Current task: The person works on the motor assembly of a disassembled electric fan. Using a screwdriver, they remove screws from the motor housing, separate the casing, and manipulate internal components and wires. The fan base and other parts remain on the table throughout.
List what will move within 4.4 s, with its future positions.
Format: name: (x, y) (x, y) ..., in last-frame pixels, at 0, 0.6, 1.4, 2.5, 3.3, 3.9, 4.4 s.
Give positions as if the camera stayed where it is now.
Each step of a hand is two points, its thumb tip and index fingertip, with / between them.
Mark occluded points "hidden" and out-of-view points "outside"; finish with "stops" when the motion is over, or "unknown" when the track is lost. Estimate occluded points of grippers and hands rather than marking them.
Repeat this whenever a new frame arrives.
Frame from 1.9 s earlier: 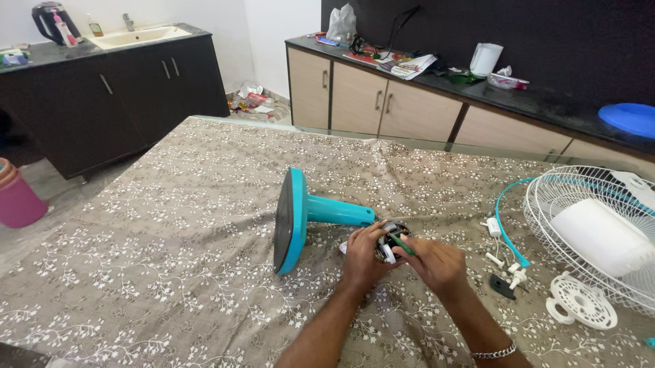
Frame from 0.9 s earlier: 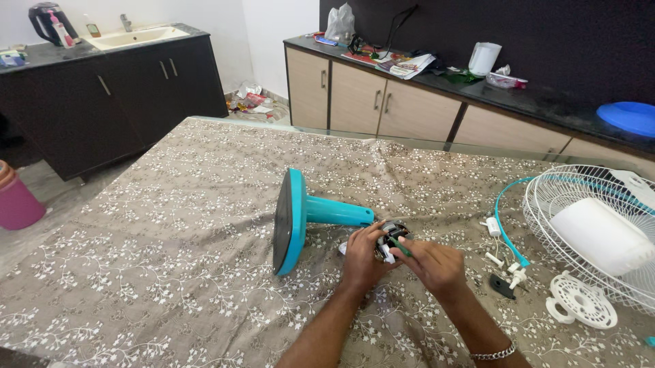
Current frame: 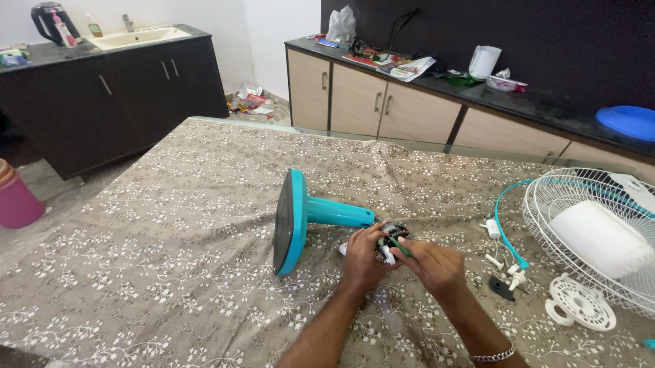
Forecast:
right hand: (394, 252)/(403, 240) (398, 251)/(396, 237) (397, 258)/(390, 246) (397, 259)/(391, 250) stops

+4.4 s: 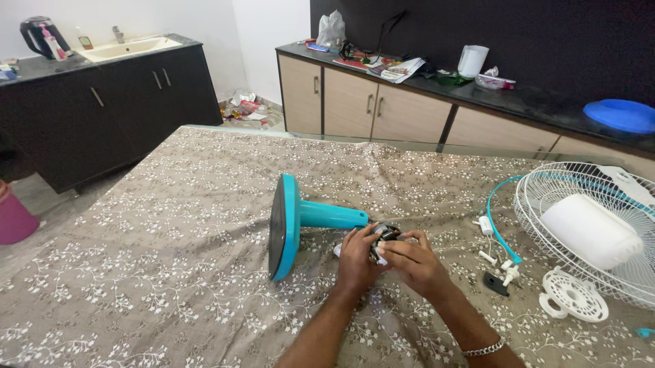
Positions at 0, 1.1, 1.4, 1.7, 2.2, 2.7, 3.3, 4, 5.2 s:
green-handled screwdriver: hidden hidden hidden hidden (395, 255) hidden hidden (443, 243) (446, 276)
metal fan motor with black gearbox: (385, 239) (386, 240) (386, 239) (385, 239) (386, 238) (385, 239) (386, 241) (394, 252) (399, 266)
left hand: (389, 263)/(379, 234) (389, 260)/(379, 233) (389, 262)/(379, 234) (391, 262)/(379, 234) (392, 261)/(378, 231) (392, 260)/(376, 232) (393, 262)/(375, 229) (388, 269)/(386, 236) (401, 299)/(399, 249)
right hand: (388, 264)/(381, 253) (387, 266)/(383, 255) (387, 262)/(381, 253) (389, 263)/(382, 253) (389, 265)/(380, 258) (389, 263)/(383, 252) (389, 261)/(390, 256) (434, 245)/(441, 229) (411, 291)/(416, 275)

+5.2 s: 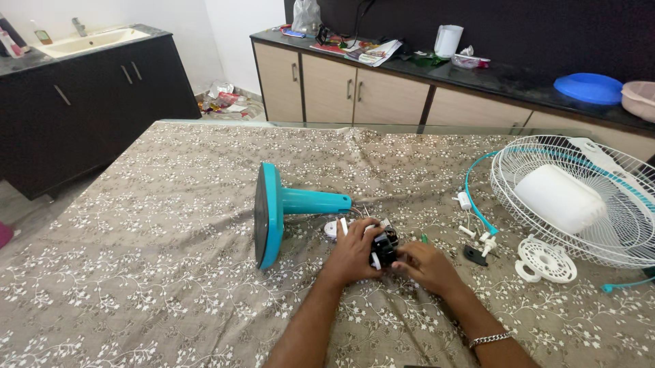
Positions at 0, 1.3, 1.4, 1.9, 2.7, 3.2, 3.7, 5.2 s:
metal fan motor with black gearbox: (383, 244) (387, 241) (385, 243) (376, 231) stops
white plastic neck bracket: (334, 229) (346, 218) (354, 212) (378, 204) stops
white plastic gear shaft: (489, 245) (489, 245) (489, 245) (489, 245) (489, 245) (487, 247) (491, 235) (391, 228)
left hand: (386, 274)/(381, 227) (354, 231)/(331, 209) (354, 223)/(337, 203) (374, 239)/(367, 214) (373, 238)/(364, 213) (348, 212)/(352, 209) (340, 210)/(344, 209) (370, 237)/(369, 228)
right hand: (395, 266)/(399, 251) (394, 272)/(401, 264) (392, 274)/(396, 265) (385, 268)/(383, 250) (436, 232)/(436, 224) (484, 231)/(497, 229) (486, 234)/(496, 228) (406, 229)/(401, 227)

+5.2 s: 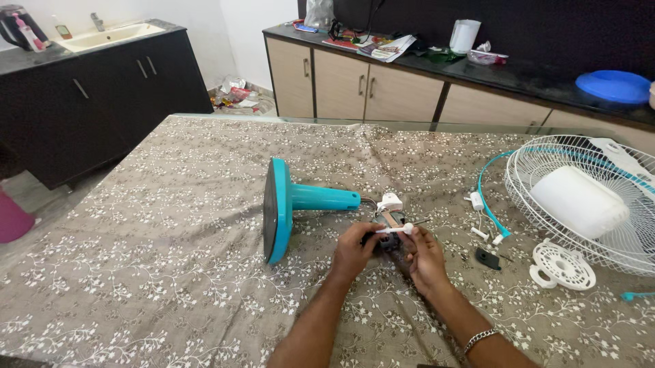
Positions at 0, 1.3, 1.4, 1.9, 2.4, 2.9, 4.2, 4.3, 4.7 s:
white plastic gear shaft: (401, 229) (400, 238) (400, 238) (407, 233) (383, 242) (391, 239) (378, 241) stops
left hand: (380, 237)/(379, 227) (387, 243)/(381, 233) (387, 246)/(382, 234) (394, 251)/(379, 231) (369, 248)/(367, 228) (372, 241)/(370, 224) (369, 246)/(368, 227) stops
right hand: (417, 230)/(412, 227) (411, 240)/(403, 241) (411, 240)/(402, 241) (411, 237)/(404, 228) (392, 252)/(391, 240) (399, 250)/(397, 244) (385, 255)/(383, 246) (384, 254)/(383, 246) (380, 253)/(383, 244)

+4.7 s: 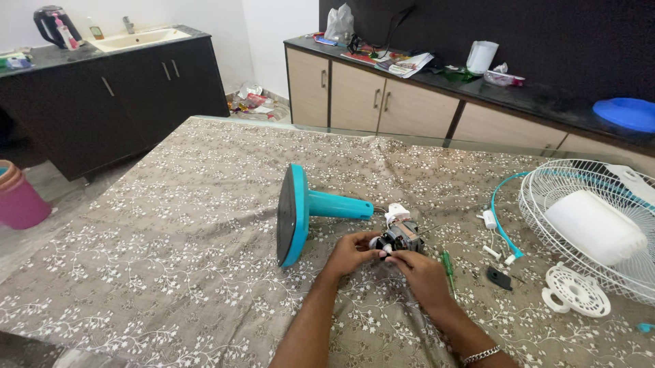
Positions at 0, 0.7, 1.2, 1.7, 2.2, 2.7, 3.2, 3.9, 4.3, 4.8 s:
black plastic gearbox cover: (498, 278) (498, 278) (498, 278) (498, 278) (498, 278) (498, 278) (501, 274) (436, 252) (393, 244) (389, 243)
left hand: (381, 255)/(380, 235) (381, 257)/(371, 226) (386, 255)/(381, 232) (382, 254)/(376, 234) (392, 252)/(385, 231) (389, 249)/(385, 228) (390, 253)/(385, 227) (370, 221)/(367, 220) (383, 255)/(386, 240) (382, 251)/(383, 239)
right hand: (391, 261)/(394, 253) (388, 258)/(396, 254) (392, 261)/(402, 234) (424, 238)/(423, 228) (430, 235)/(430, 229) (443, 240)/(444, 236) (490, 276)/(498, 266) (443, 249)/(445, 244) (399, 245)/(399, 238) (398, 253)/(400, 243)

